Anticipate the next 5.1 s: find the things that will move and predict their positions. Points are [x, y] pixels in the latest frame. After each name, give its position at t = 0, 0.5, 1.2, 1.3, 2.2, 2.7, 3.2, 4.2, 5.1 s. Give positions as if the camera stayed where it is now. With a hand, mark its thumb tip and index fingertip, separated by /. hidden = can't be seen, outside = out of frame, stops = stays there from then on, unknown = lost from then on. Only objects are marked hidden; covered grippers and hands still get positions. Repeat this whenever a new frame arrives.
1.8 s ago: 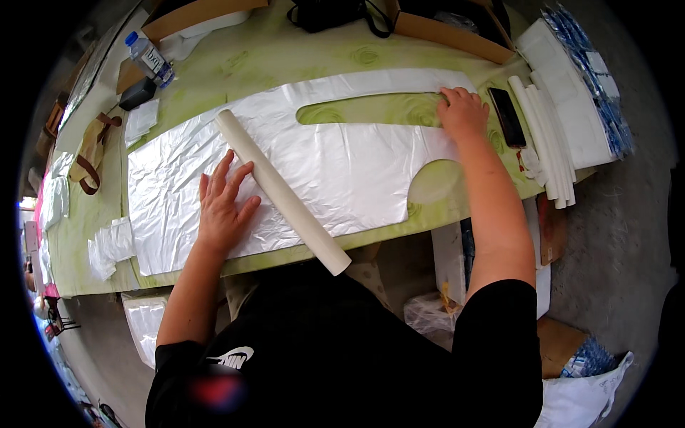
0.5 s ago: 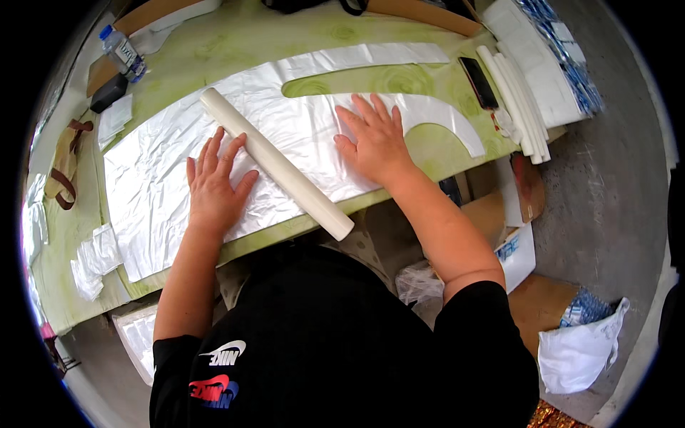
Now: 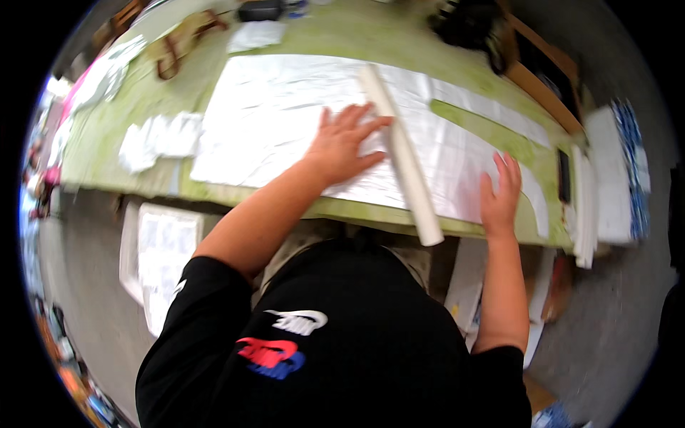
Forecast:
white foam tube: [404, 153] [396, 151] [401, 150] [400, 150] [408, 152] [414, 162] stops
white plastic apron: [364, 134] [364, 134] [364, 134] [364, 134] [364, 134] [364, 134] [364, 134] [357, 145] [377, 140]
left hand: [379, 155]/[387, 119] [273, 146]/[263, 116] [175, 137]/[178, 124] [172, 135]/[170, 121] [125, 151]/[113, 150] [393, 212]/[413, 176] [437, 209]/[451, 191] [462, 182]/[455, 180] [495, 163]/[485, 142]
right hand: [480, 178]/[492, 158] [406, 235]/[413, 207] [409, 236]/[417, 208] [409, 236]/[417, 208] [404, 239]/[418, 210] [395, 250]/[421, 216] [451, 238]/[464, 222] [463, 218]/[466, 207] [500, 176]/[521, 155]

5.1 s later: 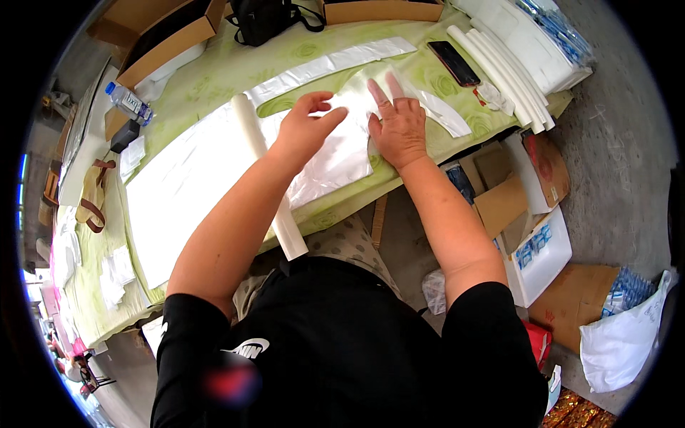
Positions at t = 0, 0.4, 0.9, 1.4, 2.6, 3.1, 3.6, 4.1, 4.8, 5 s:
white foam tube: [268, 174] [268, 174] [268, 174] [268, 174] [230, 196] [217, 201] [200, 215] [174, 232] [144, 248] [141, 237]
white plastic apron: [278, 160] [274, 156] [241, 173] [234, 172] [238, 182] [224, 187] [213, 188] [201, 203] [155, 219] [151, 202]
left hand: [346, 113]/[332, 101] [319, 81]/[312, 74] [172, 203]/[160, 190] [258, 182]/[253, 163] [245, 189]/[235, 160] [204, 191]/[194, 170] [186, 203]/[200, 192] [161, 236]/[154, 227] [153, 237]/[128, 225] [139, 227]/[128, 215]
right hand: [374, 116]/[371, 82] [386, 105]/[396, 80] [410, 95]/[417, 84] [313, 186]/[307, 171] [264, 140]/[268, 110] [228, 229]/[214, 208] [215, 255]/[211, 247] [233, 280]/[226, 275] [249, 281]/[244, 278] [247, 277]/[239, 272]

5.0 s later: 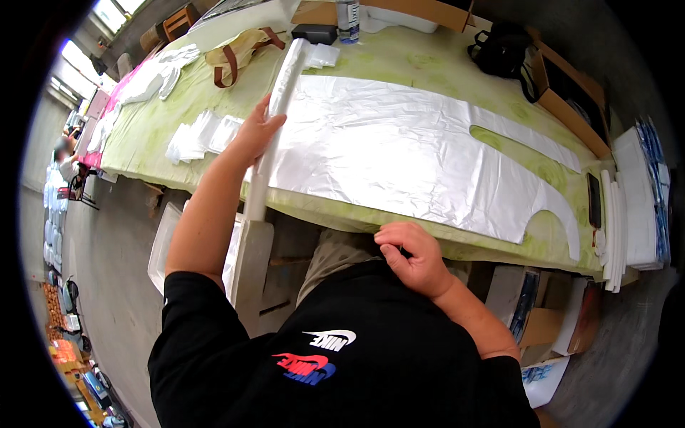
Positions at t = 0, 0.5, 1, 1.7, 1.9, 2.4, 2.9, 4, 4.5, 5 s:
white foam tube: [272, 126] [388, 161] [416, 190] [435, 165] [445, 151] [469, 161] stops
white plastic apron: [277, 105] [392, 133] [382, 87] [379, 172] [397, 167] [403, 214] [416, 211] [417, 208] [416, 217] [426, 193]
left hand: [281, 117]/[274, 97] [400, 152]/[382, 115] [396, 92]/[378, 71] [397, 163]/[395, 147] [395, 199]/[403, 189] [399, 242]/[411, 236] [390, 227]/[405, 187] [404, 238]/[419, 195] [390, 229]/[415, 201] [405, 196]/[405, 183]
right hand: [381, 249]/[379, 240] [364, 240]/[374, 204] [434, 286]/[432, 253] [468, 224]/[481, 206] [476, 207]/[488, 192] [431, 229]/[424, 201] [419, 220]/[416, 212] [421, 223]/[430, 201] [439, 227]/[434, 210] [437, 202]/[442, 203]

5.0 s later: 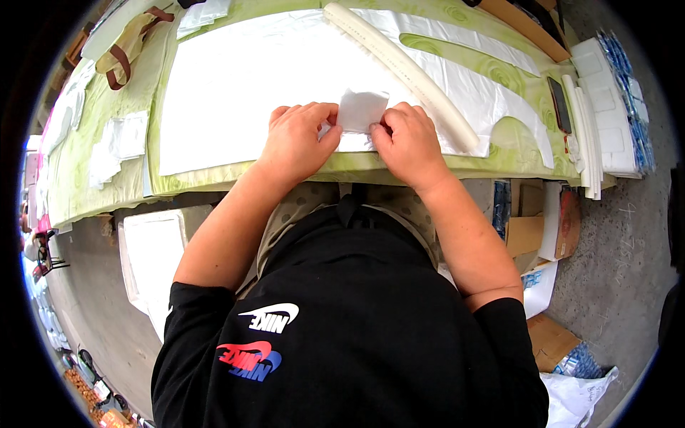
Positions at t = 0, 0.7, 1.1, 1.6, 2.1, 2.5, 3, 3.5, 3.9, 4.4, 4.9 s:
white plastic apron: [361, 120] [357, 112] [357, 145] [355, 155] [352, 155] [356, 142] [352, 126] [351, 122] [354, 122] stops
left hand: [336, 130]/[333, 116] [360, 137]/[357, 86] [330, 154]/[332, 122] [327, 158]/[340, 130] [324, 157]/[344, 133] [330, 151]/[341, 134] [334, 131]/[329, 130] [330, 133]/[325, 129] [330, 129]/[329, 123] [360, 142]/[363, 98] [328, 194]/[332, 162]
right hand: [376, 128]/[382, 128] [375, 124]/[384, 123] [382, 142]/[380, 135] [380, 149]/[375, 141] [378, 150]/[375, 144] [376, 150]/[378, 142] [375, 136]/[382, 136] [371, 139]/[381, 137] [373, 134]/[381, 133] [374, 128]/[376, 106] [373, 122]/[371, 94]

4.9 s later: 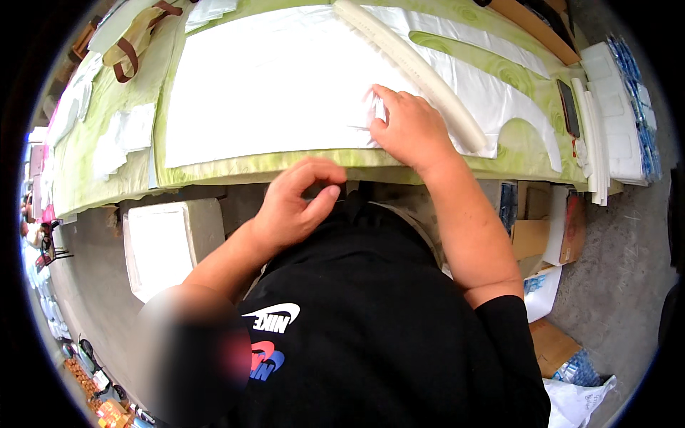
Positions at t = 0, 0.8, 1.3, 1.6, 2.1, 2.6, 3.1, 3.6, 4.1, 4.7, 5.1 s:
white foam tube: [414, 71] [414, 71] [414, 71] [414, 71] [414, 71] [398, 108] [392, 108] stops
white plastic apron: [366, 118] [346, 168] [236, 14] [235, 3] stops
white plastic apron: [353, 77] [353, 77] [353, 77] [353, 77] [353, 77] [353, 77] [353, 77] [369, 95] [360, 76] [306, 79] [308, 80]
left hand: [334, 189]/[339, 158] [329, 183]/[324, 165] [228, 28]/[231, 14] [221, 10]/outside [247, 10]/outside [407, 125]/[425, 95] [455, 144]/[459, 120] [461, 110]/[451, 105] [410, 24]/[406, 20] [325, 81]/[337, 62] [365, 116]/[369, 84]
right hand: [382, 119]/[380, 91] [361, 154]/[369, 135] [364, 148]/[362, 134] [353, 161]/[349, 148] [406, 139]/[408, 118] [396, 183]/[409, 144] [427, 171]/[429, 151] [474, 154]/[482, 135] [428, 100]/[448, 57] [443, 136]/[446, 123] [410, 156]/[411, 138]

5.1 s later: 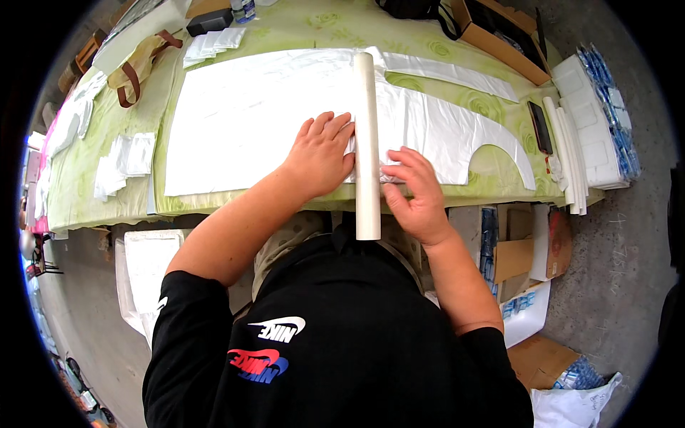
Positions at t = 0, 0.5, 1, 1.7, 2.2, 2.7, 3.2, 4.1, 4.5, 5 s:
white foam tube: [367, 144] [353, 144] [306, 146] [311, 144] [301, 144] [256, 148] [208, 149] [221, 125] [296, 130] [333, 162]
white plastic apron: [294, 120] [293, 120] [294, 131] [289, 123] [258, 122] [238, 123] [213, 129] [228, 92] [297, 92] [267, 63]
left hand: [346, 153]/[349, 123] [357, 133]/[363, 122] [304, 161]/[304, 130] [309, 160]/[306, 129] [297, 143]/[308, 131] [254, 150]/[255, 134] [195, 157]/[197, 132] [212, 103]/[215, 87] [302, 121]/[276, 77] [280, 58]/[260, 48]
right hand: [386, 188]/[386, 172] [379, 159]/[377, 142] [389, 85]/[401, 68] [359, 80]/[369, 59] [297, 192]/[288, 174] [261, 215]/[254, 210] [311, 225]/[307, 219] [296, 230]/[292, 184] [297, 222]/[308, 169] [387, 256]/[372, 220]

